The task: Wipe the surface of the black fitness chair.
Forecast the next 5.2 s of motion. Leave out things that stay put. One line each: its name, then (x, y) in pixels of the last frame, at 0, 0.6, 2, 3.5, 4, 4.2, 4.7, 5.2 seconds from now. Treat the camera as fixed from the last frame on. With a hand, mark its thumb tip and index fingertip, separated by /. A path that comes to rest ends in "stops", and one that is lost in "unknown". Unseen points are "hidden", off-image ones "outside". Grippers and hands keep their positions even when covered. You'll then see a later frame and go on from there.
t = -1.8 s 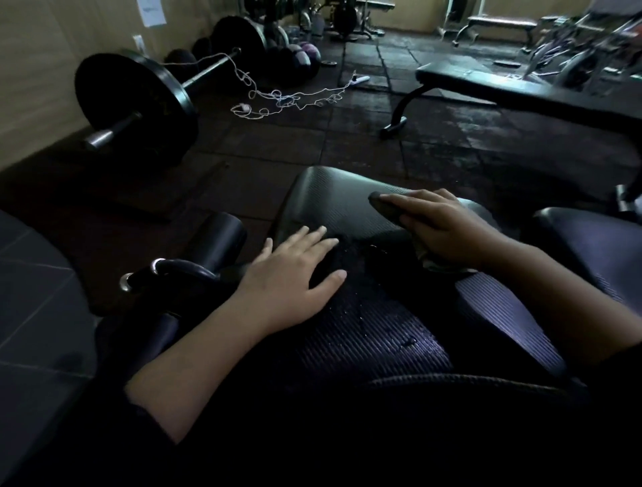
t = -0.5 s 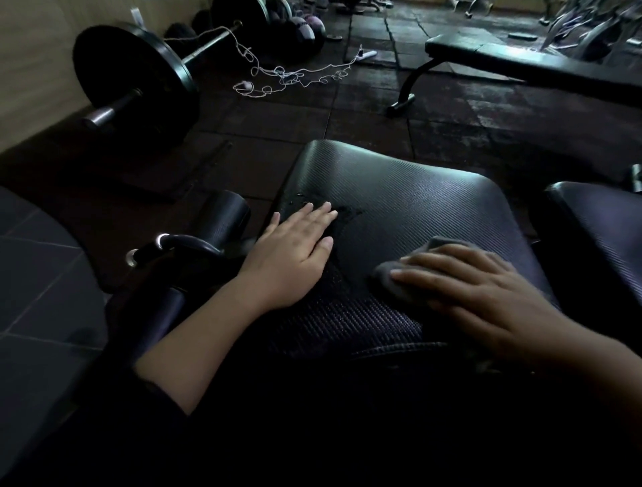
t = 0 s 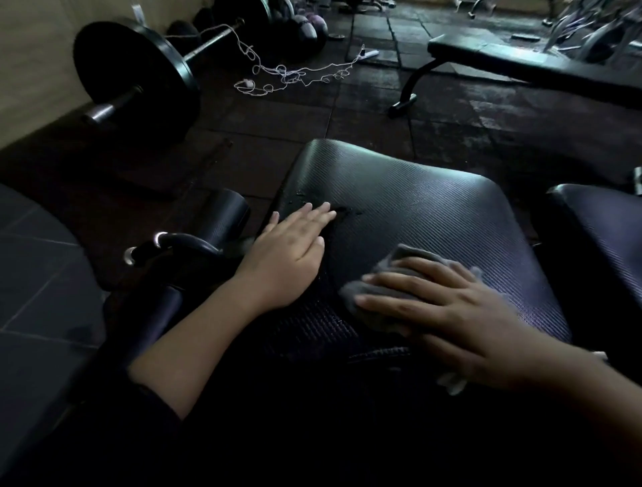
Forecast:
gray cleaning cloth: (406, 299) (341, 198) (333, 199) (311, 310) (291, 278) (320, 310) (305, 317) (318, 273)
left hand: (323, 235)/(337, 207) (288, 274)/(275, 232) (265, 300)/(254, 261) (214, 309)/(237, 283) (242, 337)/(230, 290) (243, 339)/(234, 288) (242, 335)/(235, 291) (273, 290)/(252, 254)
right hand: (400, 324)/(359, 290) (310, 194)/(288, 177) (308, 197)/(283, 186) (245, 349)/(221, 316) (214, 298)/(207, 280) (272, 323)/(252, 290) (253, 343)/(224, 300) (298, 274)/(293, 224)

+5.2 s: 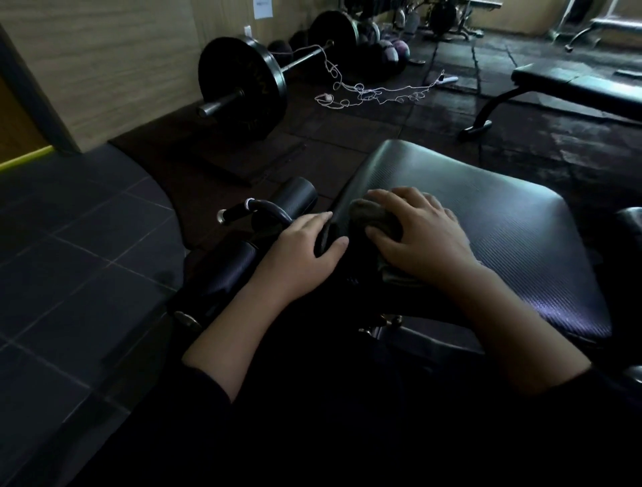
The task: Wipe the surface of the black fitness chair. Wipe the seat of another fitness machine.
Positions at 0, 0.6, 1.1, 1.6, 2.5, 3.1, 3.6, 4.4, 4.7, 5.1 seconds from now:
gray cleaning cloth: (383, 229) (403, 235) (514, 185) hidden hidden hidden hidden hidden hidden hidden
left hand: (345, 236)/(331, 210) (354, 213)/(348, 208) (424, 149)/(404, 158) unknown
right hand: (368, 225)/(370, 188) (387, 227)/(390, 206) (487, 148)/(475, 126) unknown

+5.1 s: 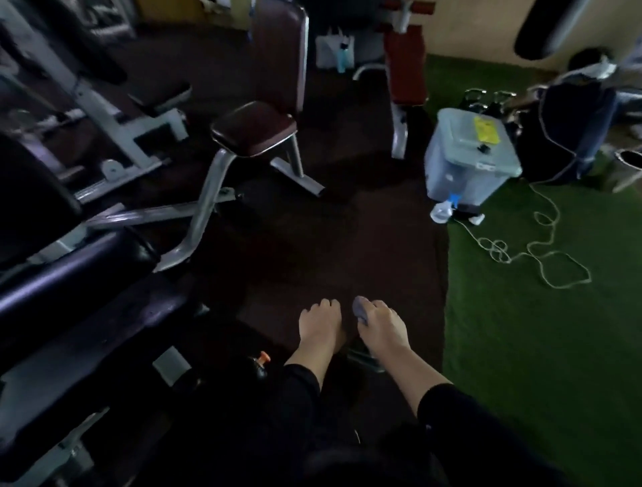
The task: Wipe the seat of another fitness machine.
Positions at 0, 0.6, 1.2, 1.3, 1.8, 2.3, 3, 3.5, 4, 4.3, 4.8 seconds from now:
gray cleaning cloth: (363, 337) (288, 198) (195, 158) (185, 158) (113, 188) (102, 219) (117, 273) (114, 275) (104, 277) (118, 262) (122, 267)
left hand: (339, 325)/(334, 307) (264, 193)/(259, 189) (172, 159)/(164, 161) (156, 158)/(148, 163) (96, 203)/(83, 212) (84, 235)/(77, 249) (103, 276)/(89, 292) (105, 278)/(86, 289) stops
right hand: (361, 316)/(360, 294) (281, 184)/(275, 174) (185, 151)/(176, 150) (171, 152)/(161, 153) (103, 186)/(90, 195) (98, 225)/(76, 236) (103, 278)/(89, 289) (108, 272)/(91, 281) (101, 277)/(84, 287) (116, 262)/(106, 270) (121, 264)/(109, 273)

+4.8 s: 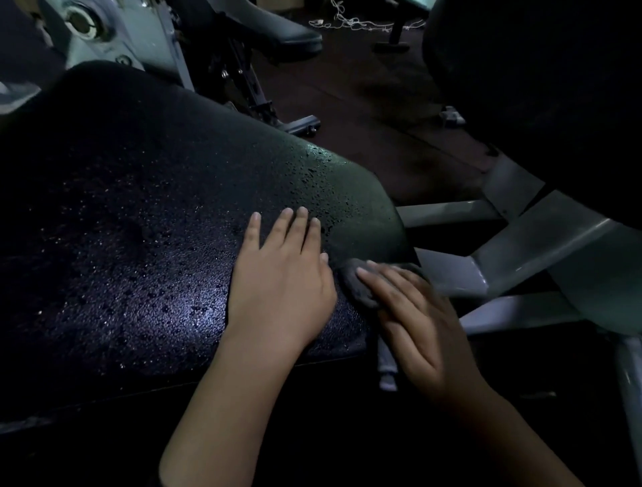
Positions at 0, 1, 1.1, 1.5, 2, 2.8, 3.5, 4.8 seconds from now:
gray cleaning cloth: (376, 306) (378, 265) (371, 257) (370, 257) (365, 192) (373, 197) (375, 197) (347, 166)
left hand: (325, 241)/(318, 199) (331, 239)/(318, 195) (336, 239)/(319, 194) (341, 234)/(318, 190) (341, 234)/(311, 189) (341, 234)/(312, 191) (342, 234)/(313, 190) (320, 208)/(292, 169)
right hand: (385, 307)/(362, 269) (380, 250)/(356, 225) (369, 241)/(345, 216) (365, 245)/(344, 216) (364, 181)/(351, 165) (375, 194)/(374, 186) (378, 190)/(367, 171) (343, 151)/(331, 144)

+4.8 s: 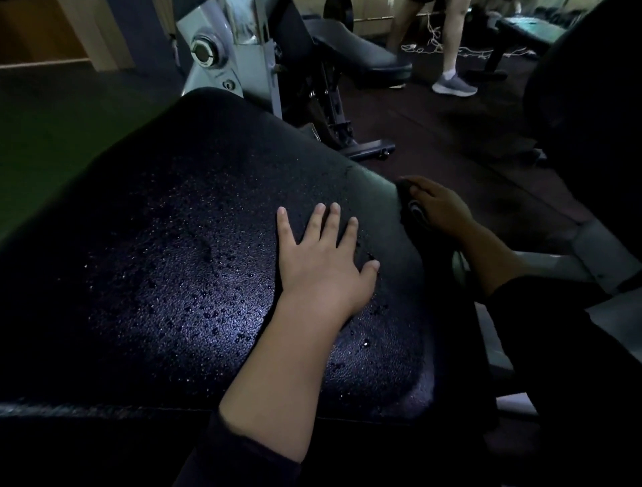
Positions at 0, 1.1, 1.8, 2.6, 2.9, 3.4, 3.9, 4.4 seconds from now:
gray cleaning cloth: (413, 204) (384, 219) (456, 262) (341, 296) (316, 324) (352, 292) (388, 323) (370, 363)
left hand: (377, 251)/(355, 206) (375, 250)/(354, 204) (377, 258)/(354, 214) (298, 313)/(294, 244) (277, 298)/(281, 236) (263, 298)/(279, 238) (257, 299)/(271, 239) (260, 299)/(270, 238)
right hand: (411, 189)/(400, 179) (377, 195)/(365, 178) (458, 245)/(456, 233) (334, 294)/(334, 241) (316, 313)/(308, 268) (349, 287)/(343, 249) (388, 310)/(371, 275) (375, 359)/(350, 320)

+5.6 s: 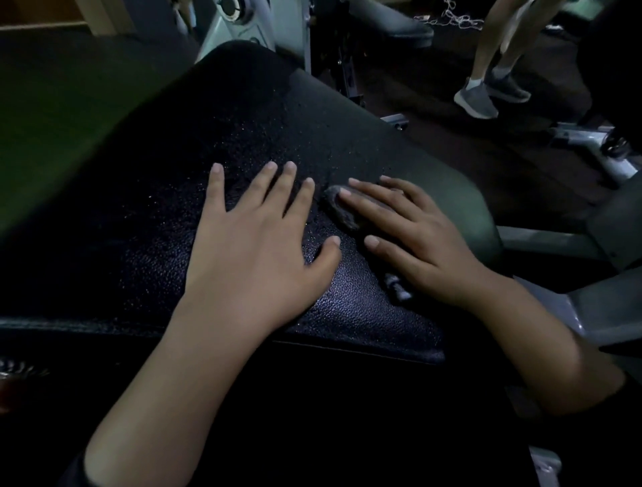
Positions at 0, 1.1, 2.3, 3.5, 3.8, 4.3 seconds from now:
gray cleaning cloth: (369, 236) (335, 187) (342, 195) (332, 143) (315, 106) (339, 149)
left hand: (342, 225)/(314, 160) (337, 225)/(293, 163) (338, 221)/(297, 159) (329, 174)/(300, 108) (329, 174)/(297, 105) (331, 169)/(298, 104)
right hand: (369, 227)/(348, 186) (327, 170)/(299, 144) (338, 177)/(311, 148) (317, 143)/(309, 102) (309, 102)/(291, 86) (343, 134)/(322, 110)

